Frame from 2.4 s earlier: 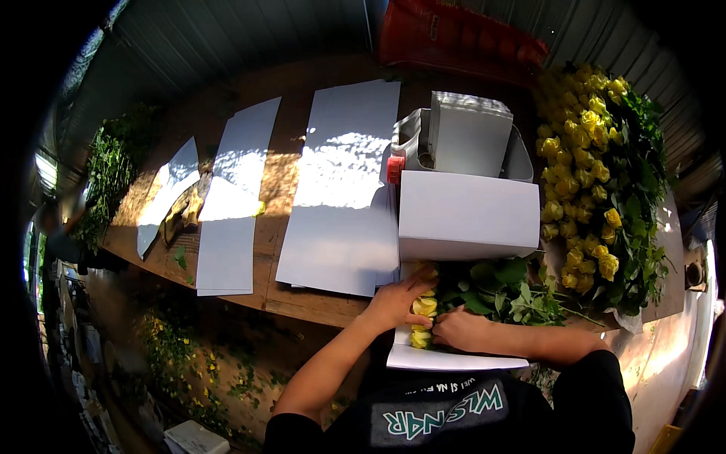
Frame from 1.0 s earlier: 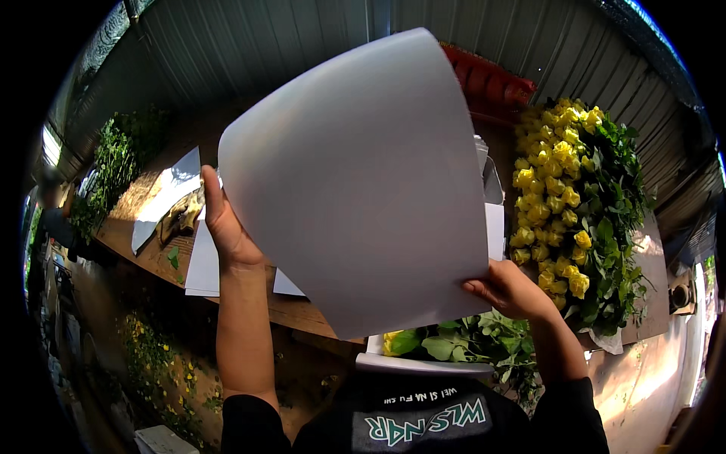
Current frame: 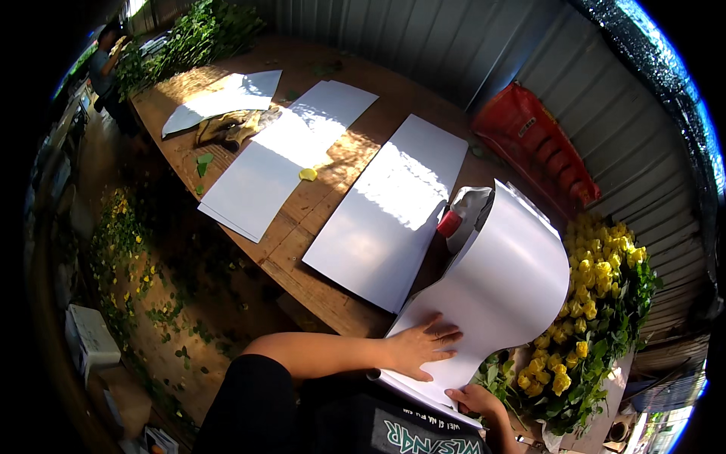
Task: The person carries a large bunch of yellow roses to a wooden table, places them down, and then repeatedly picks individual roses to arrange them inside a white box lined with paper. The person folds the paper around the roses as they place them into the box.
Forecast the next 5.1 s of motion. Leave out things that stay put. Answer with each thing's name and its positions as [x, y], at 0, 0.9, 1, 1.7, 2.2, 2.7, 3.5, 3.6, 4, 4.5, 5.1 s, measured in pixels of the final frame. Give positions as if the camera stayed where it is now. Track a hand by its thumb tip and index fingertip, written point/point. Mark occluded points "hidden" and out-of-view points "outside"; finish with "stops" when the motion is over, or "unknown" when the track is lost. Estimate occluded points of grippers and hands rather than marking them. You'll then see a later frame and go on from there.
large white paper sheet: [488, 289] [487, 269] [486, 266] [490, 269] [484, 267] [483, 286] [495, 285] stops
yellow rose: [561, 382] [568, 362] [625, 384] [642, 352] [648, 342] [430, 332] [439, 324] stops
yellow rose: [582, 348] [582, 348] [582, 348] [650, 335] [661, 321] [431, 348] [408, 358] [415, 361] [410, 352] stops
yellow rose: hidden hidden hidden [577, 353] [577, 353] [577, 353] [577, 353] [577, 353] [577, 353] [612, 357] [621, 355]
left hand: [431, 378]/[455, 353] [444, 355]/[465, 333] [444, 354]/[465, 332] [449, 354]/[469, 331] [445, 355]/[465, 332] [433, 356]/[455, 333] [427, 348]/[437, 346] [429, 354]/[433, 353] [423, 357]/[423, 351] [428, 354]/[431, 348] [425, 351]/[427, 345]
right hand: [447, 392]/[462, 410] [590, 366]/[590, 359] [620, 369]/[618, 367] [636, 341]/[640, 341] [643, 329]/[650, 320] [439, 368]/[450, 360] [421, 376]/[426, 371] [425, 375]/[430, 370] [535, 334]/[537, 325] [599, 359]/[608, 354] [615, 355]/[626, 347]

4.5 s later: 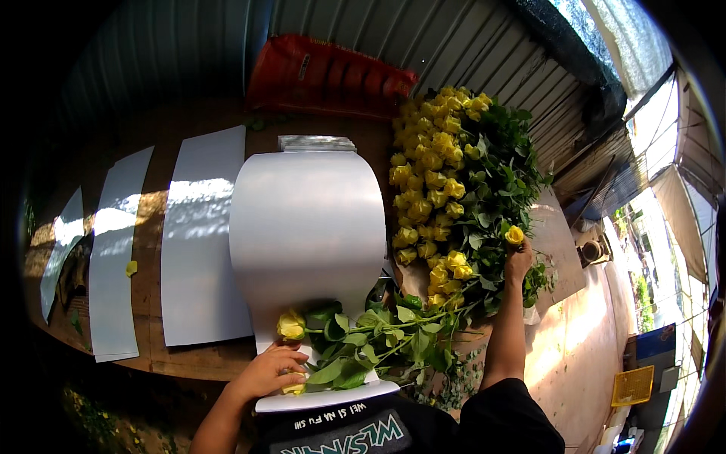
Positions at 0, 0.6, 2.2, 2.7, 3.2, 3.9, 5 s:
yellow rose: [515, 235] [522, 232] hidden hidden hidden [336, 396] [308, 383]
left hand: [303, 382]/[304, 373] [299, 381]/[299, 372] [323, 413]/[320, 407] [324, 407]/[321, 400] [328, 408]/[324, 401] [330, 415]/[331, 405] [310, 400]/[299, 364]
right hand: [503, 244]/[509, 233] [516, 233]/[523, 220] [476, 299]/[480, 289] unknown

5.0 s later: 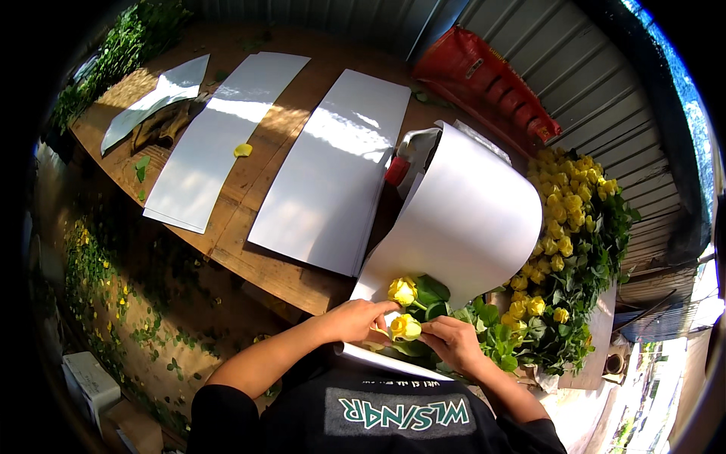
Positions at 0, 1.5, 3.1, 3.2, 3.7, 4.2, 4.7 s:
yellow rose: [402, 292] [394, 285] [378, 282] [378, 282] [375, 283] [376, 283] [370, 277]
yellow rose: hidden [373, 335] [389, 322] stops
yellow rose: [405, 328] [376, 319] hidden hidden hidden hidden hidden
yellow rose: [535, 306] [535, 306] [533, 333] [565, 333] [596, 337] [610, 344] [633, 355]
left hand: [389, 346]/[396, 309] [383, 335]/[386, 317] [392, 321]/[399, 308] stops
right hand: [422, 338]/[423, 330] [410, 315]/[421, 309] [544, 340]/[543, 334] [568, 340]/[573, 331] [590, 338]/[594, 331] [614, 347]/[622, 336] [632, 349]/[640, 342]

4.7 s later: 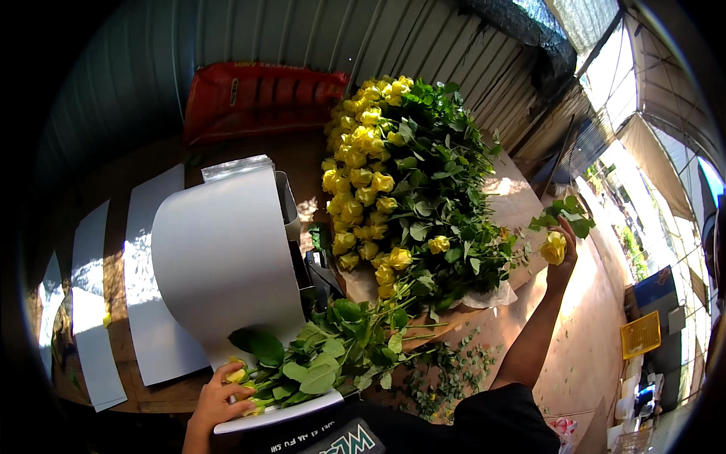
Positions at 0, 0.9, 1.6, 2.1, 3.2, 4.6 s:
yellow rose: [439, 244] [501, 242] [497, 245] stops
yellow rose: [386, 204] [386, 204] [386, 204] [418, 222] [403, 248] [403, 248]
right hand: [548, 241]/[553, 228] [494, 239]/[496, 232] [500, 228]/[511, 217] [426, 238]/[428, 217] [399, 206]/[396, 193] [408, 166]/[409, 150]

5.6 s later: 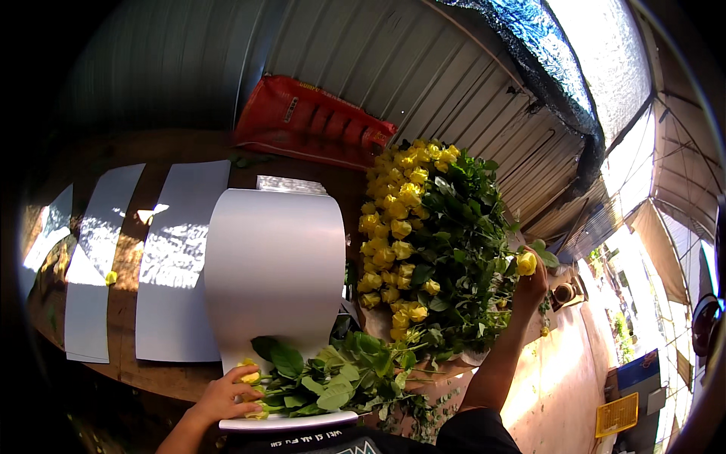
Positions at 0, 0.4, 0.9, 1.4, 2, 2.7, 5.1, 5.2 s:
yellow rose: [248, 373] [247, 372] [254, 374] [249, 370] [252, 367] [250, 362] [238, 392] [238, 392]
yellow rose: [402, 250] [402, 250] [478, 222] [596, 229] [575, 192] [489, 349] [304, 382] [254, 367]
left hand: [261, 411]/[262, 397] [260, 411]/[259, 398] [265, 413]/[266, 400] [261, 408]/[260, 395] [262, 406]/[261, 393] [255, 401]/[256, 385] [305, 452]/[304, 445] [315, 449]/[312, 443]
right hand: [526, 262]/[529, 249] [435, 248]/[428, 239] [470, 227]/[475, 216] [581, 223]/[580, 217] [573, 204]/[574, 201] [484, 354]/[483, 350] [344, 386]/[346, 381] [285, 376]/[289, 370]

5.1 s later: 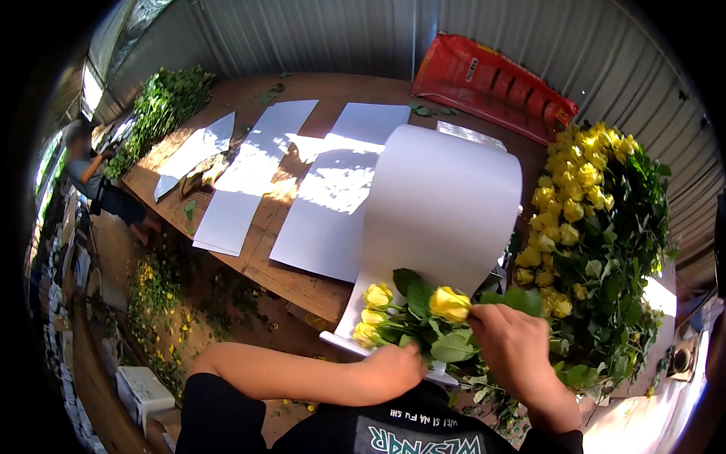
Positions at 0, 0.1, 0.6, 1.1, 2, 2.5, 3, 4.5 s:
yellow rose: [365, 335] [365, 335] [365, 335] [365, 335] [365, 335] [365, 335] hidden [395, 308]
yellow rose: [449, 304] [405, 282] [400, 292] [397, 289] [397, 289] [397, 289] [397, 289] [404, 273]
yellow rose: hidden hidden hidden hidden hidden hidden [539, 308] [655, 311]
left hand: [405, 376]/[408, 370] [414, 378]/[415, 373] [439, 378]/[405, 367] [442, 383]/[400, 381] [437, 379]/[396, 366] [438, 368]/[399, 357] [413, 342]/[399, 329] [401, 305]/[405, 297]
right hand: [482, 322]/[486, 317] [431, 299]/[437, 295] [414, 319]/[420, 294] [414, 319]/[416, 295] [409, 328]/[411, 314] [413, 324]/[415, 313] [420, 300]/[421, 293] [665, 300]/[669, 288]

